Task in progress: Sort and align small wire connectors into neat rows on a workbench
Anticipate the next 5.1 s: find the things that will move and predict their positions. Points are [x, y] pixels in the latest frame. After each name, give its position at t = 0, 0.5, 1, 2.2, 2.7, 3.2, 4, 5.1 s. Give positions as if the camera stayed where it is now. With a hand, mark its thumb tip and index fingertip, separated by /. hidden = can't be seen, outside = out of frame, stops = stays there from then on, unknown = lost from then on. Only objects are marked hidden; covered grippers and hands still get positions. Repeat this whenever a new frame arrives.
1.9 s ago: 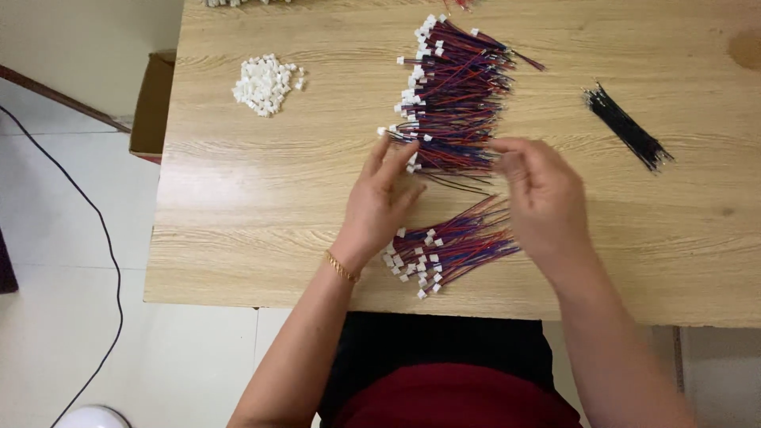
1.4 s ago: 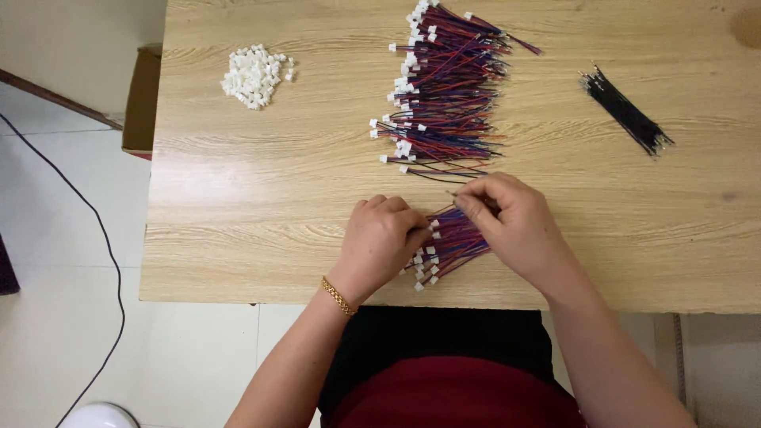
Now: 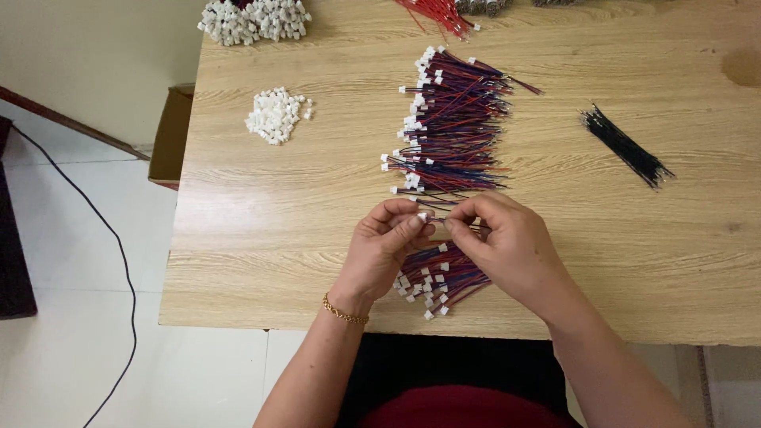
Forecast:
small bunch of black wires: hidden hidden hidden [613, 138] [691, 81] [484, 190] [563, 211] [486, 210]
left hand: [420, 220]/[416, 208] [425, 227]/[421, 211] [428, 228]/[426, 213] [404, 212]/[407, 188] [402, 209]/[408, 194] [456, 162]/[466, 126] [454, 232]/[461, 212] [439, 250]/[441, 240]
right hand: [452, 222]/[452, 219] [448, 228]/[452, 229] [446, 229]/[453, 230] [612, 126]/[618, 133] [691, 87]/[677, 98] [480, 195]/[473, 183] [537, 215]/[564, 222] [488, 212]/[477, 216]

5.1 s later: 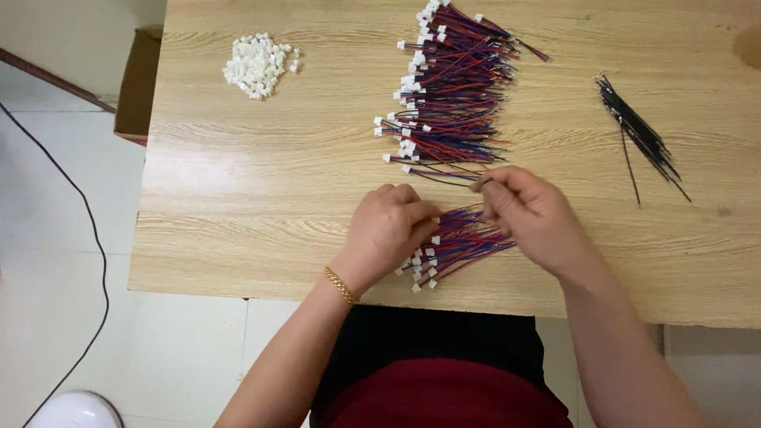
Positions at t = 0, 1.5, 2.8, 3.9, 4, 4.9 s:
small bunch of black wires: [487, 183] [476, 182] [472, 178] [459, 181] [463, 178] [475, 137]
red and blue wires with white connector: [449, 213] [444, 181] [447, 185] hidden hidden hidden
red and blue wires with white connector: hidden hidden hidden [432, 201] [435, 190] [452, 141]
left hand: [434, 223]/[437, 213] [425, 181]/[429, 164] [435, 187]/[439, 174] [414, 211]/[414, 199] [413, 200]/[417, 188] [445, 141]/[442, 136]
right hand: [489, 186]/[477, 189] [456, 186]/[456, 182] [454, 183]/[452, 176] [456, 187]/[451, 184] [458, 179]/[453, 180] [453, 147]/[454, 138]

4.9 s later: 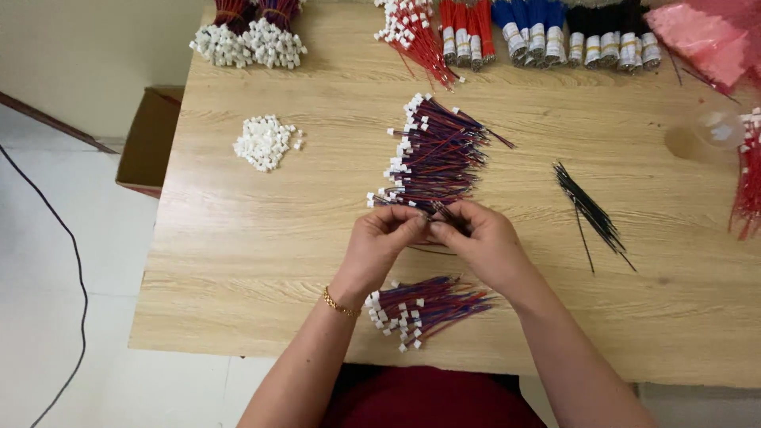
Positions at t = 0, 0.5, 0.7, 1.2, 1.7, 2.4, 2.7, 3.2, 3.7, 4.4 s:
small bunch of black wires: [452, 219] [458, 213] [463, 218] [450, 213] [450, 212] [441, 228] [494, 193] [443, 248] [435, 244] [436, 241]
red and blue wires with white connector: [433, 220] [433, 218] [435, 217] [422, 214] [422, 217] [421, 229] [426, 195] hidden hidden hidden
red and blue wires with white connector: hidden hidden hidden hidden hidden hidden hidden [418, 276] [416, 244] [409, 241]
left hand: [427, 220]/[425, 215] [426, 221]/[423, 215] [429, 223]/[424, 213] [410, 217]/[412, 203] [409, 222]/[411, 206] [414, 231]/[415, 217] [398, 206]/[398, 193] [402, 283]/[401, 276] [406, 245]/[410, 237] [394, 230]/[409, 231]
right hand: [434, 226]/[434, 217] [441, 215]/[441, 208] [443, 222]/[445, 214] [427, 216]/[433, 212] [431, 216]/[438, 214] [421, 228]/[430, 222] [492, 187]/[480, 192] [437, 254]/[436, 249] [425, 249]/[424, 246] [423, 239]/[426, 234]

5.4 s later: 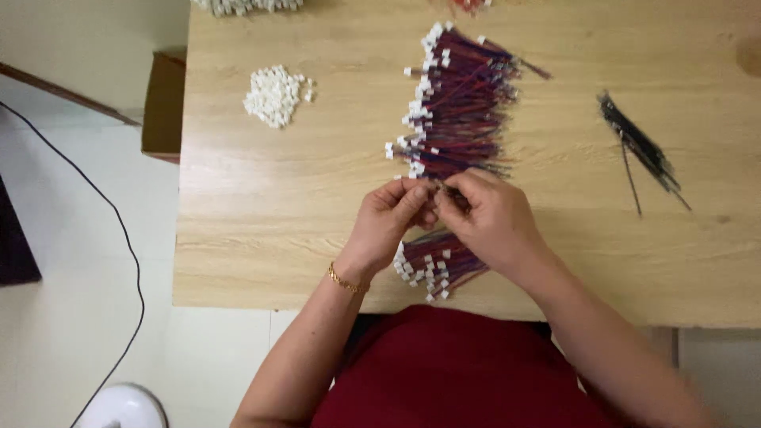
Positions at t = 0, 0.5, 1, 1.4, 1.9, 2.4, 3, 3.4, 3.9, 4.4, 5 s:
small bunch of black wires: [457, 197] [528, 145] [507, 161] [482, 189] [480, 167] [462, 172] [460, 181] [479, 184] [498, 180] [470, 192] [471, 190]
red and blue wires with white connector: [435, 196] [442, 156] hidden hidden hidden hidden hidden hidden hidden hidden hidden
red and blue wires with white connector: hidden hidden [467, 241] [464, 246] [481, 263] [452, 207] [455, 203] [449, 196] [451, 185] [442, 190] [445, 190]
left hand: [423, 188]/[432, 189] [416, 169]/[416, 147] [453, 261]/[450, 248] [448, 266]/[444, 248] [452, 262]/[447, 253] [421, 203]/[420, 187] [443, 191]/[441, 180] [431, 187]/[430, 169] [420, 187]/[422, 172] [424, 192]/[427, 174] [425, 192]/[428, 175]
right hand: [433, 192]/[446, 190] [526, 135]/[514, 139] [501, 157]/[490, 160] [476, 203]/[479, 184] [465, 181]/[472, 167] [459, 173]/[454, 180] [462, 180]/[451, 191] [453, 186]/[455, 184] [476, 183]/[477, 177] [452, 190]/[454, 188] [450, 189]/[455, 188]

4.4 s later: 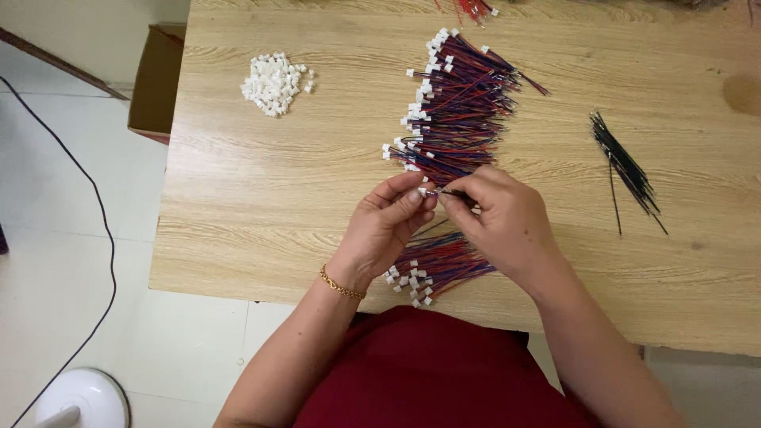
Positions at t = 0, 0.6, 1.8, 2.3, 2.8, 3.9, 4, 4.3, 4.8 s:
small bunch of black wires: [464, 197] [465, 196] [505, 159] [448, 208] [456, 210] [476, 196] [477, 195] [472, 194] [462, 198]
red and blue wires with white connector: hidden hidden [417, 233] [415, 238] [422, 227] [440, 198] stops
left hand: [418, 194]/[422, 176] [419, 194]/[423, 178] [394, 212]/[403, 190] [384, 247]/[394, 239] [397, 234]/[401, 227] [425, 196]/[432, 185] stops
right hand: [446, 194]/[448, 192] [445, 194]/[449, 193] [495, 166]/[500, 157] [447, 215]/[445, 206] [451, 211]/[450, 210] [452, 200]/[453, 195] [455, 197]/[455, 190] [449, 198]/[452, 193] [446, 197]/[452, 194]

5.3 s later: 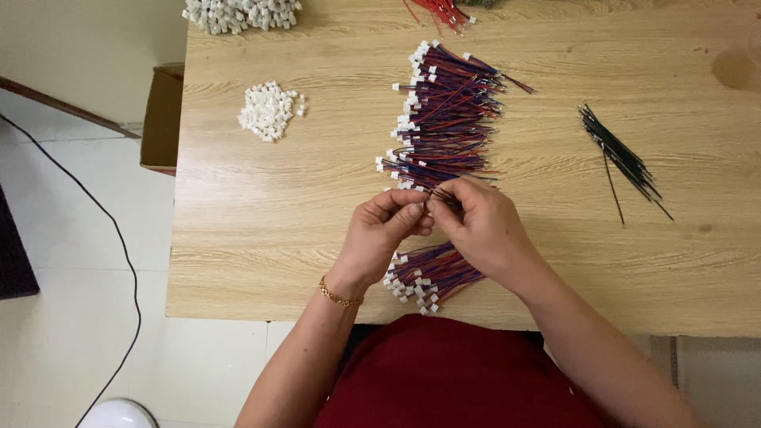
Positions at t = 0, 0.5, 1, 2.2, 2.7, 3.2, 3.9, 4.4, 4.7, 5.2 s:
small bunch of black wires: [449, 201] [495, 164] [454, 217] [459, 207] [458, 208] [460, 207] [462, 203] [452, 206] [499, 156] [473, 202]
red and blue wires with white connector: [428, 207] [431, 180] hidden hidden hidden hidden hidden hidden hidden hidden
red and blue wires with white connector: hidden hidden [419, 247] [431, 208] [427, 209] [433, 211] [434, 210] [431, 213] [439, 169] hidden
left hand: [419, 206]/[423, 197] [408, 212]/[409, 184] [395, 257]/[399, 249] [419, 210]/[422, 201] [411, 210]/[417, 195] [417, 214]/[420, 202] [416, 212]/[421, 200] [421, 212]/[424, 202] [406, 179]/[407, 164] [410, 260]/[405, 250]
right hand: [432, 203]/[435, 198] [484, 171]/[475, 164] [438, 221]/[437, 215] [439, 211]/[442, 207] [436, 208]/[440, 207] [442, 208]/[447, 204] [439, 207]/[446, 208] [436, 208]/[439, 206] [494, 157]/[480, 159] [468, 196]/[458, 197]

